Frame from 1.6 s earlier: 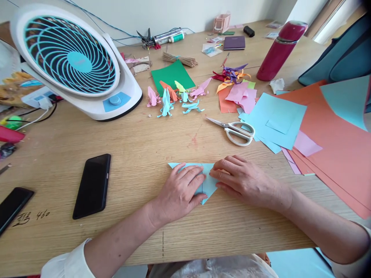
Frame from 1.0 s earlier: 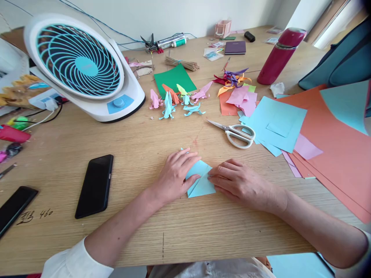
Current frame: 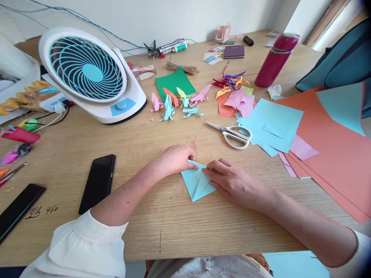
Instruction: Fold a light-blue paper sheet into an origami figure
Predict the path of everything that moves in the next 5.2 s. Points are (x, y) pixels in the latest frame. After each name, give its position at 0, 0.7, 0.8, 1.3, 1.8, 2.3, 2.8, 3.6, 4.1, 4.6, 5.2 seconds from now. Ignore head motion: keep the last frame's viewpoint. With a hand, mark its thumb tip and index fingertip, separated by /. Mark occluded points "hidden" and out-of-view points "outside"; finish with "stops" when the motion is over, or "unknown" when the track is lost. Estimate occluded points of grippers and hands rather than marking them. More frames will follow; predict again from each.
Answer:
light-blue folded origami paper: (198, 181) (197, 181) (197, 181) (197, 180) (198, 181) (199, 184) (204, 185) (208, 185) (207, 182) stops
left hand: (197, 168)/(189, 167) (193, 166)/(189, 165) (192, 165)/(189, 164) (193, 161)/(188, 162) (194, 165)/(193, 164) (191, 175)/(197, 173) (195, 186)/(201, 183) (199, 191)/(205, 189) (198, 195)/(207, 192) (197, 196)/(205, 193) (198, 199)/(206, 194)
right hand: (211, 181)/(203, 177) (208, 183)/(207, 178) (208, 183)/(206, 177) (208, 183)/(207, 178) (208, 183)/(205, 176) (209, 182)/(206, 176) (215, 179)/(206, 171) (216, 179)/(205, 172) (218, 184)/(209, 183) (219, 183)/(209, 183) (220, 195)/(210, 193)

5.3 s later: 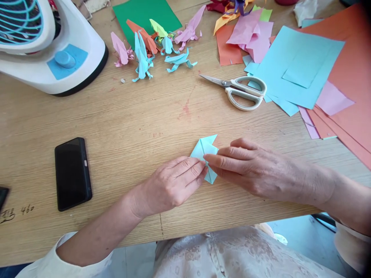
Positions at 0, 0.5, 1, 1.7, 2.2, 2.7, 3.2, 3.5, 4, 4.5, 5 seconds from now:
left hand: (199, 179)/(207, 173) (197, 187)/(208, 180) (196, 188)/(207, 182) (196, 189)/(209, 185) (197, 188)/(210, 184) (197, 189)/(212, 184) (198, 188)/(212, 185) (199, 188)/(213, 186) (196, 184)/(210, 179) (183, 165)/(198, 157) (181, 165)/(199, 156)
right hand: (227, 176)/(214, 176) (229, 176)/(215, 178) (229, 176)/(217, 176) (231, 177)/(222, 176) (232, 176)/(217, 174) (232, 175)/(214, 172) (231, 181)/(216, 179) (228, 181)/(215, 179) (225, 183)/(217, 181) (226, 181)/(216, 183) (225, 182)/(210, 178)

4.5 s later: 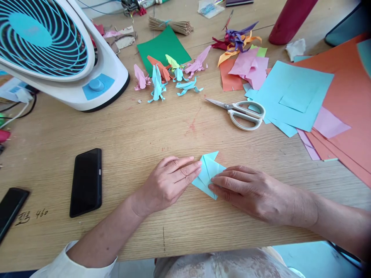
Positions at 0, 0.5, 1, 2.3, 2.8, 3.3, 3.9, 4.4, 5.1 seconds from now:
left hand: (188, 179)/(203, 172) (186, 179)/(203, 171) (187, 179)/(205, 171) (193, 181)/(206, 168) (193, 181)/(207, 168) (193, 181)/(209, 169) (192, 175)/(204, 162) (196, 174)/(204, 162) (205, 168)/(203, 163)
right hand: (229, 198)/(220, 198) (228, 199)/(213, 193) (229, 197)/(218, 197) (229, 198)/(220, 195) (229, 199)/(217, 195) (228, 198)/(214, 194) (228, 199)/(212, 196) (228, 199)/(213, 195) (228, 200)/(216, 195)

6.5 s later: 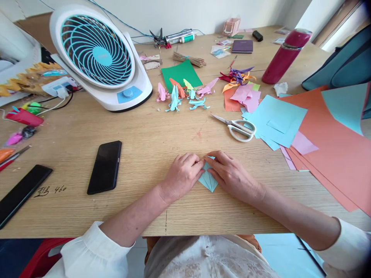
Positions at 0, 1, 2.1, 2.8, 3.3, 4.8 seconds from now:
light-blue folded origami paper: (209, 175) (206, 174) (207, 175) (207, 174) (212, 176) (213, 160)
left hand: (205, 170)/(206, 164) (195, 167)/(203, 163) (188, 176)/(199, 171) (182, 182)/(194, 179) (207, 170)/(203, 166) (211, 159)/(210, 160)
right hand: (209, 169)/(203, 166) (209, 169)/(203, 166) (209, 170)/(204, 166) (208, 170)/(204, 167) (213, 167)/(207, 158) (224, 151)/(231, 161)

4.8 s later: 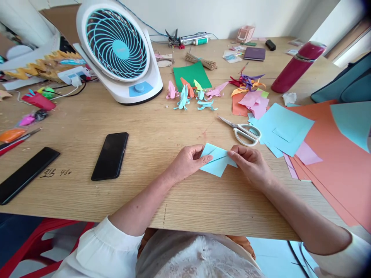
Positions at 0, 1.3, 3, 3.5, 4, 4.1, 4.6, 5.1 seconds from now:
light-blue folded origami paper: (216, 160) (217, 161) (219, 151) (211, 143) (211, 141) (213, 141) (215, 145) (216, 144)
left hand: (215, 158)/(214, 159) (217, 164)/(213, 164) (209, 153)/(203, 156) (205, 146)/(196, 153) (203, 143)/(194, 150) (203, 144)/(195, 151) (206, 147)/(197, 154) (206, 146)/(199, 152)
right hand: (228, 152)/(234, 163) (225, 158)/(225, 165) (237, 146)/(237, 154) unknown

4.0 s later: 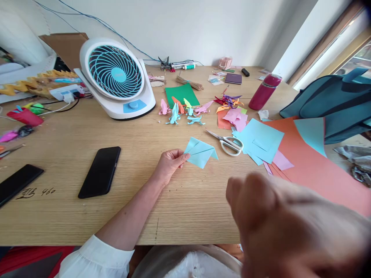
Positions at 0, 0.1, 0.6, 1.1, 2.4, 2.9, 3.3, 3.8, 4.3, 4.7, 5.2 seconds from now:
light-blue folded origami paper: (200, 152) (202, 152) (204, 156) (205, 155) (201, 168) (200, 166) (201, 164) (201, 163) (201, 162) (202, 160) (203, 159)
left hand: (193, 155)/(186, 161) (194, 155)/(186, 162) (196, 158)/(188, 165) (196, 157)/(190, 163) (200, 167)/(202, 165) (201, 168)/(202, 168) (202, 172)/(202, 167) (200, 178)/(205, 168) (201, 178)/(208, 164) (204, 177)/(204, 171) (202, 177)/(203, 173)
right hand: (245, 224)/(236, 231) (232, 168)/(227, 174) (212, 158)/(215, 165) (213, 157)/(216, 165) (211, 175)/(206, 176) (210, 176)/(204, 173) (212, 172)/(208, 171) (210, 168)/(211, 170) (209, 162)/(212, 164) stops

